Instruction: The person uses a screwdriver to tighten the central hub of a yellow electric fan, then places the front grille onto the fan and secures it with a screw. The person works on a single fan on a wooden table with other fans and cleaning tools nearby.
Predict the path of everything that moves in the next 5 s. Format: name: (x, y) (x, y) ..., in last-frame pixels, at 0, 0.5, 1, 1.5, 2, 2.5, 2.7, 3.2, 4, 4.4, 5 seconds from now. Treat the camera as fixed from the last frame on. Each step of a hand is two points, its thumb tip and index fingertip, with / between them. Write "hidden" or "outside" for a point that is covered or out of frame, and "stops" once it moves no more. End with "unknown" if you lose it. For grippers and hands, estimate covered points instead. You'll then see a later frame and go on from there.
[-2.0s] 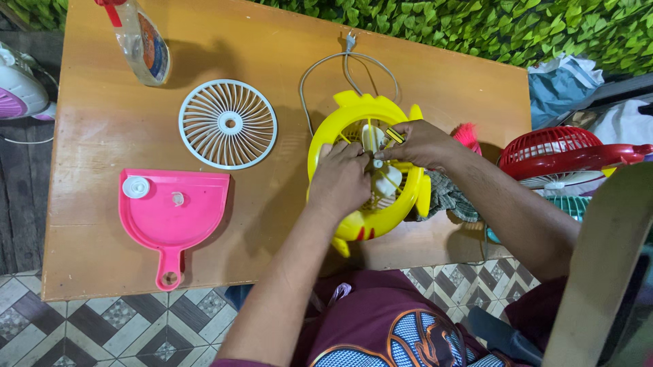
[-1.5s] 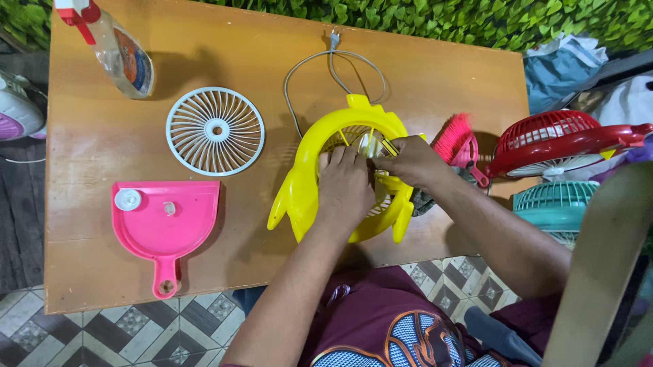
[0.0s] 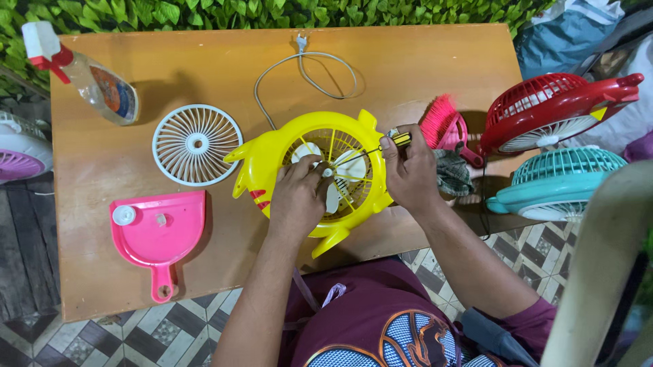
yellow electric fan: (321, 173) (320, 174) (320, 173) (320, 173) (321, 145) (311, 135) (312, 129) (322, 130) (345, 146) (372, 133) (361, 139)
yellow and black screwdriver: (386, 146) (373, 145) (365, 153) (417, 137) (415, 196) (363, 207) (361, 205) (364, 185) (414, 204) (426, 204) (433, 206)
left hand: (329, 180)/(325, 167) (327, 182)/(324, 172) (327, 181)/(325, 168) (329, 181)/(328, 171) (328, 149)/(328, 142) (314, 134)/(314, 122) (312, 129)/(312, 116) (315, 126)/(318, 116) (282, 189)/(269, 166) (312, 231)/(292, 202) (315, 211)/(305, 184)
right hand: (384, 138)/(393, 139) (374, 140)/(383, 137) (354, 154)/(365, 145) (417, 133)/(418, 131) (402, 195)/(405, 194) (357, 208)/(361, 196) (356, 204)/(358, 190) (372, 195)/(370, 185) (408, 176)/(401, 184) (426, 183)/(415, 177) (428, 184)/(421, 188)

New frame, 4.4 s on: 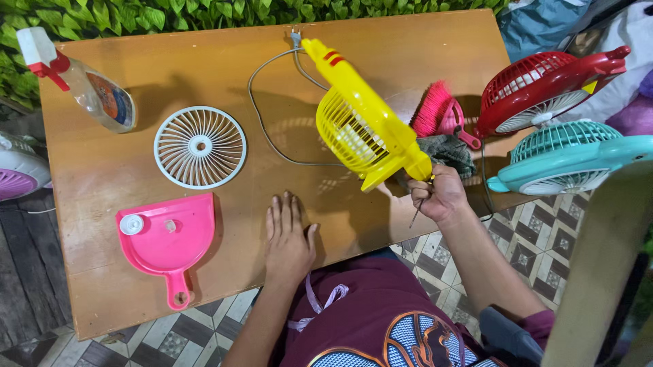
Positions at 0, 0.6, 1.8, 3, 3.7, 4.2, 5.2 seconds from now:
yellow electric fan: (365, 122) (355, 129) (354, 154) (336, 167) (335, 83) (361, 100) (371, 104)
yellow and black screwdriver: (426, 188) (433, 189) (444, 194) (459, 190) (421, 89) (446, 109) (444, 163)
left hand: (315, 225)/(291, 198) (315, 205)/(303, 179) (318, 197)/(308, 174) (325, 154)/(322, 141) (329, 200)/(326, 184) (326, 206)/(302, 177) (318, 211)/(282, 191)
right hand: (424, 167)/(413, 162) (426, 167)/(420, 172) (419, 191)/(432, 156) (415, 213)/(389, 194) (392, 105)/(394, 59) (418, 117)/(416, 105) (429, 153)/(425, 151)

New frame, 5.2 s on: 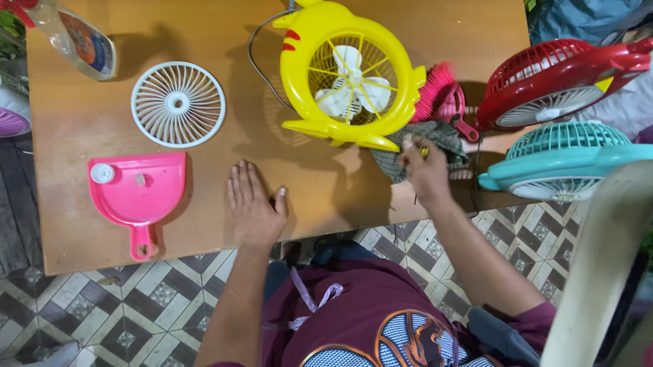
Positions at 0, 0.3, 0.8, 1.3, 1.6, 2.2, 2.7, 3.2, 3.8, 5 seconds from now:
yellow electric fan: (347, 77) (347, 77) (347, 77) (347, 77) (353, 89) (289, 117) (278, 140) (295, 143) (341, 145) (363, 127)
yellow and black screwdriver: (422, 155) (390, 185) (391, 183) (389, 182) (390, 179) (389, 181) (388, 181) (387, 180) hidden hidden
left hand: (282, 190)/(246, 164) (284, 191)/(245, 168) (284, 188)/(244, 165) (312, 165)/(275, 152) (338, 105)/(332, 102) (244, 147)/(260, 137) (233, 185)/(260, 172) (254, 190)/(264, 182) (315, 192)/(277, 168) (339, 164)/(322, 167)
right hand: (407, 143)/(404, 140) (381, 183)/(387, 170) (381, 178)/(389, 168) (380, 176)/(387, 165) (383, 176)/(389, 164) (383, 181)/(388, 167) (383, 178)/(387, 167) (383, 182)/(387, 170) (384, 158)/(383, 138) (407, 106)/(423, 91)

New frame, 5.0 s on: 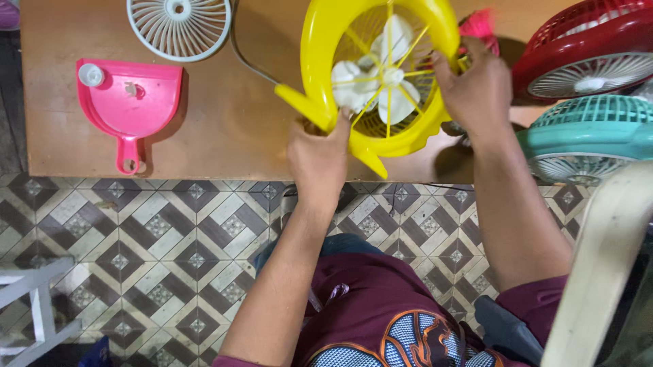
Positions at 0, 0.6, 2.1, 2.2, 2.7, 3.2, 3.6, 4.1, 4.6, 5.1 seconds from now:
yellow electric fan: (380, 71) (383, 72) (274, 74) (277, 69) (292, 60) (276, 50) (276, 50) (283, 50) (293, 48) (283, 47)
yellow and black screwdriver: hidden hidden hidden hidden (418, 116) (370, 120) (367, 100) (390, 46) (375, 60) (366, 75)
small white plastic nut: hidden hidden hidden hidden (396, 89) (343, 95) (332, 84) (382, 31) (367, 51) (351, 62)
left hand: (345, 109)/(325, 110) (360, 116)/(341, 119) (240, 112)/(235, 122) (242, 108)/(238, 117) (244, 87)/(216, 95) (320, 112)/(323, 98) (309, 93)/(308, 82) (302, 71)/(298, 63) (305, 72)/(304, 68) (312, 95)/(312, 75)
right hand: (436, 56)/(459, 40) (447, 102)/(463, 93) (344, 58)/(347, 57) (376, 51)/(375, 54) (404, 92)/(407, 102) (338, 102)/(337, 106) (349, 83)/(343, 92) (379, 37)/(376, 41) (368, 53)/(363, 59) (347, 75)/(353, 65)

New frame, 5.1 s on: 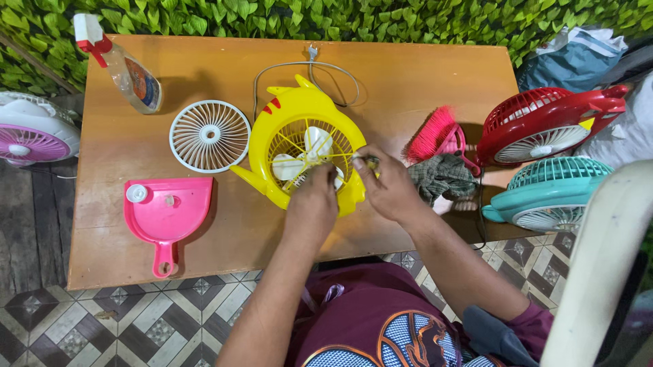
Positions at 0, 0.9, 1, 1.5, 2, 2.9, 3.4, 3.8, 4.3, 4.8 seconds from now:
yellow and black screwdriver: (367, 162) (337, 145) (338, 143) (341, 141) (341, 138) (331, 167) (338, 164) (351, 152) (386, 159) (376, 164)
small white plastic nut: (356, 155) hidden hidden hidden hidden hidden hidden hidden (387, 150) (375, 156)
left hand: (331, 180)/(329, 166) (304, 182)/(301, 168) (305, 184)/(304, 172) (305, 185)/(305, 172) (305, 188)/(305, 172) (307, 187)/(308, 173) (306, 187)/(307, 171) (307, 189)/(308, 172) (312, 164)/(305, 136) (313, 163)/(314, 148)
right hand: (355, 163)/(357, 156) (326, 163)/(330, 157) (325, 161)/(329, 155) (325, 160)/(326, 153) (326, 158)/(327, 150) (336, 172)/(331, 157) (331, 171)/(333, 156) (347, 150)/(351, 144) (383, 154)/(384, 155) (371, 160)/(371, 164)

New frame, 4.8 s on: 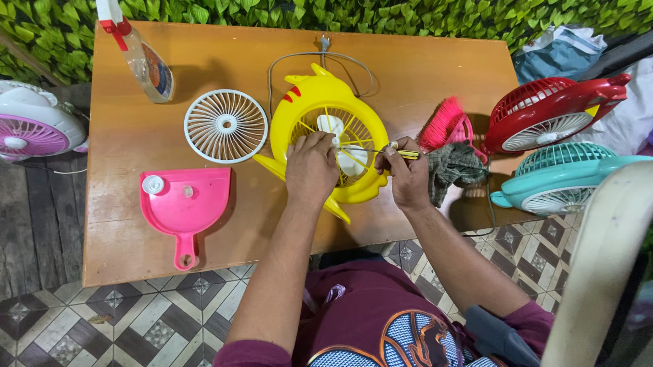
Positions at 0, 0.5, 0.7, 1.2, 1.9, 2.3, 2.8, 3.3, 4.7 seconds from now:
yellow and black screwdriver: (395, 153) (392, 153) (393, 152) (374, 138) (372, 122) (357, 134) (351, 136) (356, 138) (344, 140)
small white plastic nut: (394, 145) (391, 145) (391, 143) (368, 133) hidden hidden hidden hidden hidden
right hand: (389, 149)/(389, 153) (387, 149)/(387, 152) (387, 148)/(386, 152) (367, 139)/(368, 138) (360, 124)/(381, 116) (358, 129)/(378, 117) (351, 121)/(366, 99) (369, 134)/(386, 125) (353, 132)/(367, 126)

